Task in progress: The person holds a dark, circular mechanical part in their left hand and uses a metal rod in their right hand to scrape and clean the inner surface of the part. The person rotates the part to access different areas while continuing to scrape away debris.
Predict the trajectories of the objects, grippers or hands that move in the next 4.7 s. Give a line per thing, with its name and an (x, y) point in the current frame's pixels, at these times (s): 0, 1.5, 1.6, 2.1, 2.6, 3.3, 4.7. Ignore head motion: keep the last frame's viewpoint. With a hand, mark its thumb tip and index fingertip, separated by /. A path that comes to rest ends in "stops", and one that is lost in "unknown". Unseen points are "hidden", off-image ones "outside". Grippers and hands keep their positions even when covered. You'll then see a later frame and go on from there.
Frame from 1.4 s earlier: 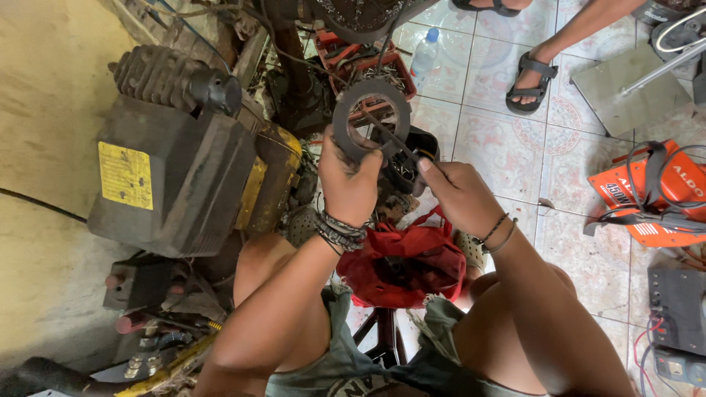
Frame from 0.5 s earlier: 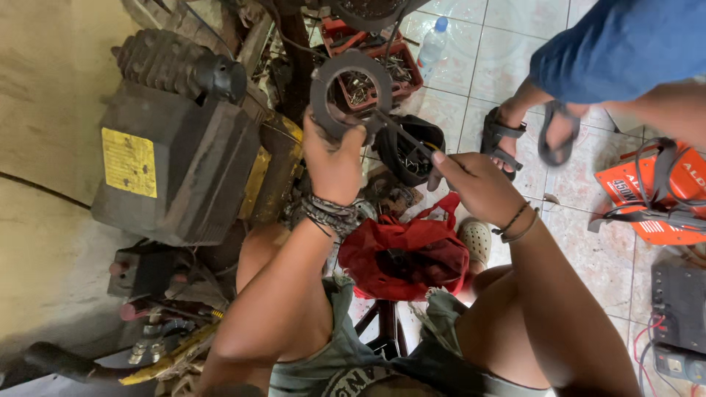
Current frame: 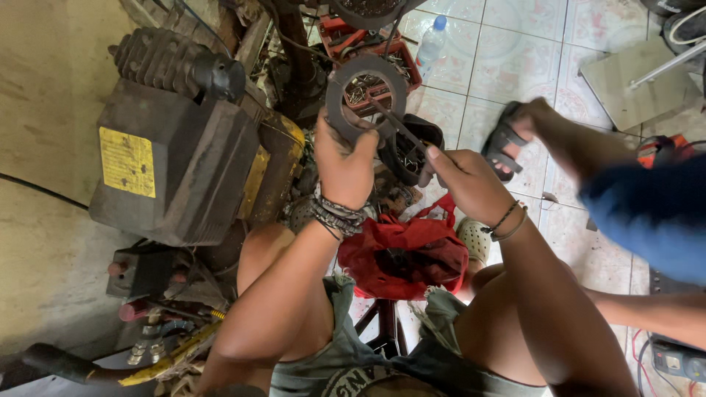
dark metal ring plate: (366, 98) (404, 107) (419, 120) (427, 115) (437, 106) (476, 104) (428, 93)
thin flat metal rod (saw blade): (410, 137) (460, 120) (466, 113) (469, 105) (476, 146) (561, 122) (455, 133)
left hand: (363, 131)/(355, 127) (394, 139)/(387, 126) (405, 144)/(401, 132) (412, 141)/(407, 129) (422, 129)/(422, 115) (462, 145)/(458, 120) (421, 125)/(428, 123)
right hand: (430, 143)/(438, 194) (436, 153)/(438, 143) (441, 144)/(445, 146) (448, 138)/(452, 143) (465, 158)/(465, 141) (515, 129)/(507, 139) (471, 142)/(461, 174)

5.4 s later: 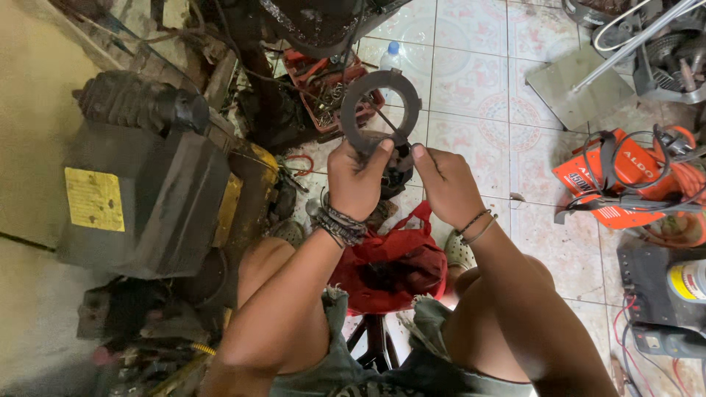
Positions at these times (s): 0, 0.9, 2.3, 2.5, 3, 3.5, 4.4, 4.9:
dark metal ring plate: (381, 110) (349, 102) (384, 121) (352, 105) (365, 113) (371, 112) (362, 109) (370, 113)
left hand: (381, 136)/(388, 140) (357, 129)/(364, 133) (391, 148)/(393, 141) (359, 136)/(365, 131) (369, 141)/(376, 138) (375, 140)/(378, 130) (366, 140)/(371, 143) (374, 139)/(379, 141)

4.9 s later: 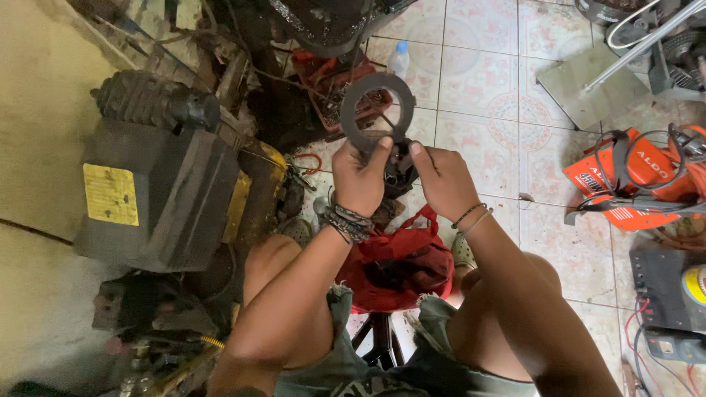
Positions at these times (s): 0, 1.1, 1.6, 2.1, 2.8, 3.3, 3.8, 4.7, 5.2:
dark metal ring plate: (377, 111) (398, 150) (390, 139) (375, 126) (380, 125) (375, 124) (376, 125) (377, 126) (380, 129)
thin flat metal rod (saw blade): (405, 138) (448, 159) (435, 162) (419, 152) (423, 152) (422, 152) (412, 159) stops
left hand: (380, 137)/(385, 139) (386, 169)/(389, 174) (379, 164)/(383, 169) (369, 153)/(374, 157) (364, 152)/(377, 155) (356, 152)/(377, 159) (355, 152)/(377, 158) (352, 150)/(373, 156) (359, 155)/(375, 163)
right hand: (419, 144)/(421, 182) (427, 164)/(427, 175) (416, 163)/(414, 178) (436, 163)/(418, 199) (438, 167)/(411, 176) (441, 169)/(413, 179) (435, 175)/(411, 182) (430, 175)/(421, 197) (432, 174)/(424, 204)

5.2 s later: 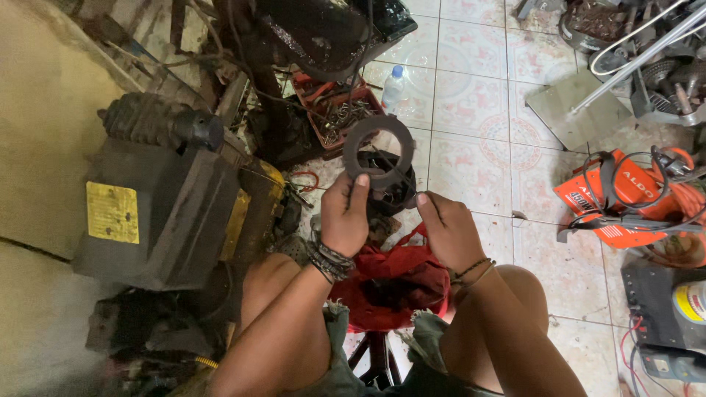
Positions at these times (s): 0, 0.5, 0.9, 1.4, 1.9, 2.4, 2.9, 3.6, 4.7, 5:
dark metal ring plate: (378, 151) (395, 159) (390, 156) (333, 131) (340, 133) (349, 139) (380, 153) (349, 138) (356, 141) (357, 141)
left hand: (358, 176)/(373, 183) (369, 179)/(386, 185) (363, 178)/(382, 187) (318, 160)/(341, 164) (323, 164)/(343, 164) (331, 168)/(351, 169) (356, 175)/(375, 183) (332, 166)/(352, 173) (338, 171)/(359, 172) (337, 172)/(358, 172)

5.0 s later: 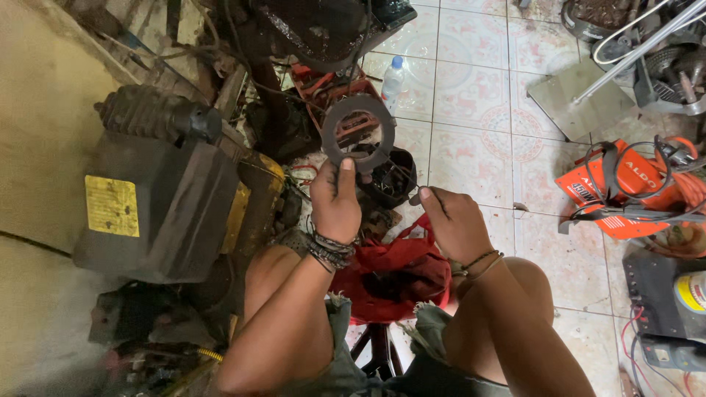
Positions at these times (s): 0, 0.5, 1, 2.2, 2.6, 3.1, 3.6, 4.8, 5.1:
dark metal ring plate: (359, 132) (383, 145) (379, 141) (364, 133) (368, 135) (372, 140) (388, 149) (351, 130) (371, 141)
left hand: (339, 164)/(360, 163) (359, 168)/(378, 176) (353, 167)/(371, 174) (343, 160)/(363, 167) (348, 161)/(367, 166) (350, 167)/(369, 174) (367, 167)/(382, 182) (331, 161)/(348, 161) (349, 166)/(365, 171)

